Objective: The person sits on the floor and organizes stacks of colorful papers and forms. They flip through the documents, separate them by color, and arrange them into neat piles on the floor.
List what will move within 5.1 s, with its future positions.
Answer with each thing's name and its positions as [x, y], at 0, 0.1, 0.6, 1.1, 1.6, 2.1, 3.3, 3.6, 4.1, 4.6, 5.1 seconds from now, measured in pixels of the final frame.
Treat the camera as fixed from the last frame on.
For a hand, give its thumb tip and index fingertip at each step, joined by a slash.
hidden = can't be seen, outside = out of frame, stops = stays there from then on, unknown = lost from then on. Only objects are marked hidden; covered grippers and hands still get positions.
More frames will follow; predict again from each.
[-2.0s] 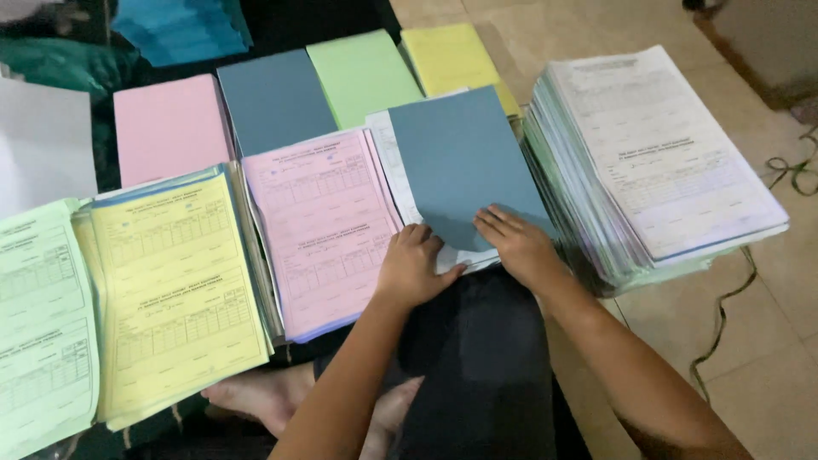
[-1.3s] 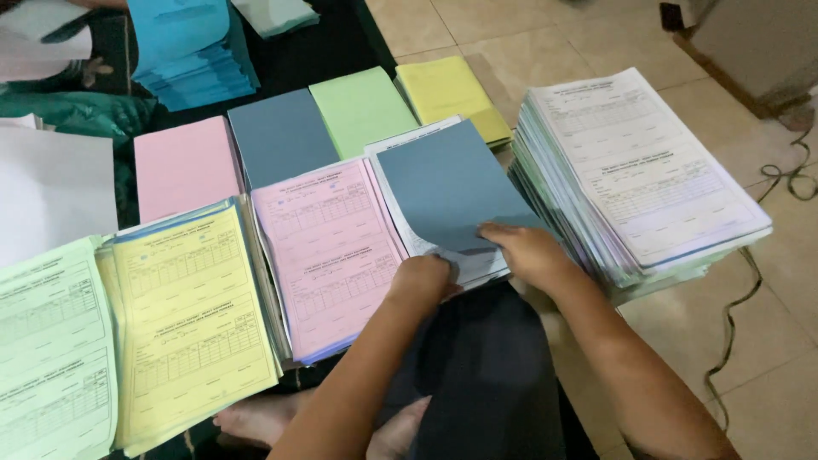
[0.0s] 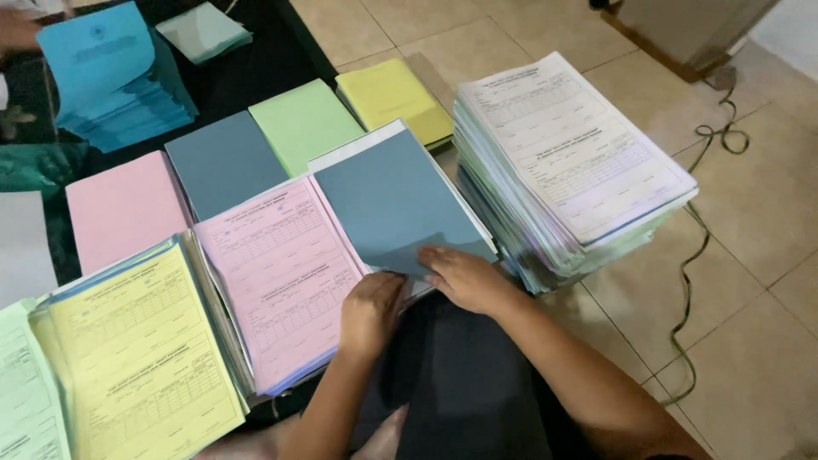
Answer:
blue-gray sheet with collated forms: [396, 204] [394, 206] [389, 198] [381, 194] [385, 199] [394, 204] [390, 189] stops
left hand: [403, 287]/[403, 280] [400, 282]/[402, 274] [315, 318]/[298, 301] [309, 315]/[296, 302] [305, 317]/[295, 306] [308, 318]/[297, 307] [320, 346]/[305, 327] [315, 354]/[303, 341] [313, 359]/[297, 345] [311, 360]/[297, 339] [301, 357]/[293, 339]
right hand: [428, 275]/[419, 254] [420, 281]/[415, 256] [416, 262]/[412, 252] [421, 251]/[426, 248] [422, 251]/[430, 245] [428, 257]/[431, 249] [428, 244]/[445, 229] [431, 246]/[449, 233] [435, 242]/[442, 234] [433, 241]/[440, 238] [433, 242]/[447, 236]

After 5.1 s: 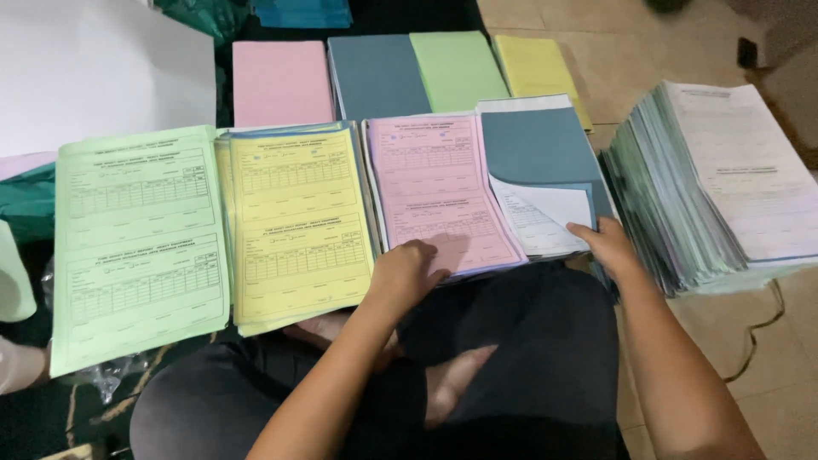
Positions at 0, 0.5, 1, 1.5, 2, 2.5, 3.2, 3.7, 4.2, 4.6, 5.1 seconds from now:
blue-gray sheet with collated forms: [542, 164] [543, 164] [543, 159] [543, 158] [539, 161] [537, 164] [486, 156] [431, 196] [429, 191] [431, 181] [284, 213]
left hand: [439, 275]/[432, 257] [446, 280]/[436, 258] [431, 275]/[431, 265] [425, 268]/[425, 270] [417, 267]/[423, 256] [420, 273]/[420, 270] [419, 283]/[420, 273] [415, 276]/[415, 269] [371, 270]/[370, 262] [278, 334]/[268, 303] [266, 334]/[259, 303]
right hand: [567, 225]/[575, 226] [573, 223]/[578, 225] [571, 225]/[574, 228] [570, 224]/[573, 226] [568, 220]/[573, 225] [572, 214]/[578, 218] [535, 215]/[510, 185] [457, 273]/[447, 247] [467, 259]/[452, 240] [470, 219]/[470, 199] [328, 280]/[299, 265]

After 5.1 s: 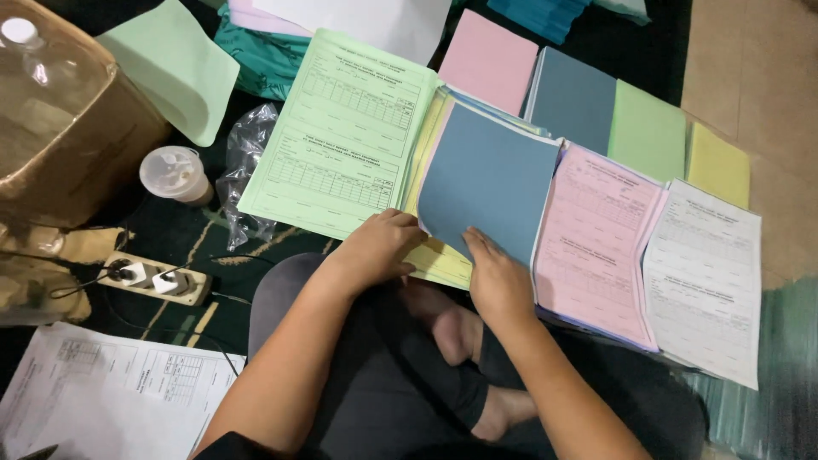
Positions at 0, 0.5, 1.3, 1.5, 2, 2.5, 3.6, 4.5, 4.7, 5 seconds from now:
left hand: [408, 272]/[417, 243] [394, 260]/[409, 232] [394, 258]/[401, 230] [390, 257]/[401, 233] [389, 263]/[399, 233] [389, 265]/[399, 234] [413, 234]/[409, 221] [425, 240]/[414, 228] [421, 242]/[408, 232] [424, 247]/[407, 248]
right hand: [486, 264]/[467, 235] [474, 256]/[467, 240] [474, 251]/[470, 241] [474, 253]/[469, 243] [475, 256]/[472, 246] [475, 258]/[473, 251] [481, 248]/[485, 275] [486, 247]/[487, 276] [485, 247]/[486, 276] [480, 256]/[481, 267]

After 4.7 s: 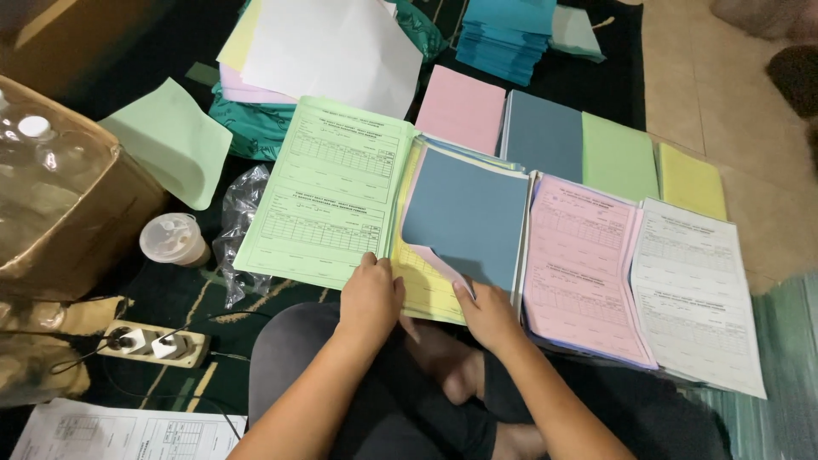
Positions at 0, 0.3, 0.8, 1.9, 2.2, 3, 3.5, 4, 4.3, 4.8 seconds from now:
blue-gray sheet with collated forms: [465, 220] [464, 215] [464, 221] [450, 232] [445, 235] [444, 237] [449, 234] [448, 230] [456, 233] [454, 232]
left hand: [398, 283]/[385, 274] [400, 287]/[385, 290] [411, 294]/[408, 295] [418, 284]/[413, 293] [415, 286]/[410, 295] [408, 287]/[405, 299] [413, 268]/[407, 271] [405, 284]/[421, 268] [416, 277]/[423, 271] [414, 272]/[418, 268]
right hand: [459, 279]/[465, 307] [456, 288]/[459, 299] [459, 293]/[454, 281] [449, 311]/[455, 298] [442, 315]/[452, 305] [443, 321]/[453, 310] [453, 310]/[454, 298] [453, 303]/[457, 291] [447, 309]/[457, 291] [454, 310]/[457, 299]

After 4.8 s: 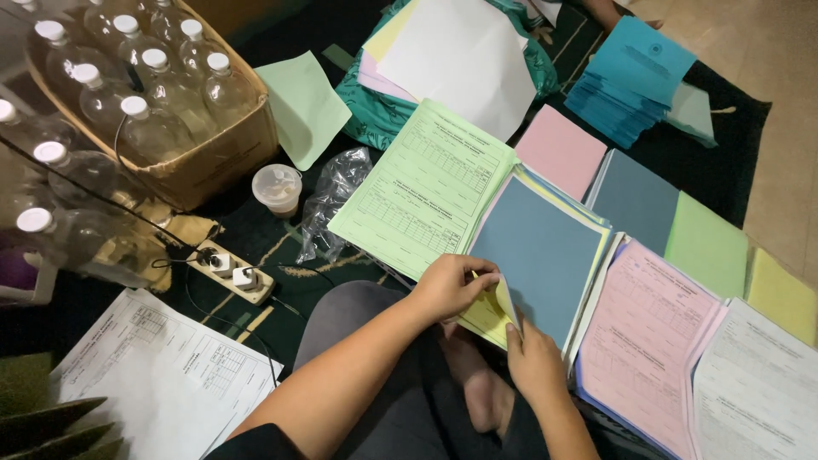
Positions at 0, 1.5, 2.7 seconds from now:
left hand: [493, 280]/[496, 278] [354, 253]/[362, 232] [352, 248]/[352, 240]

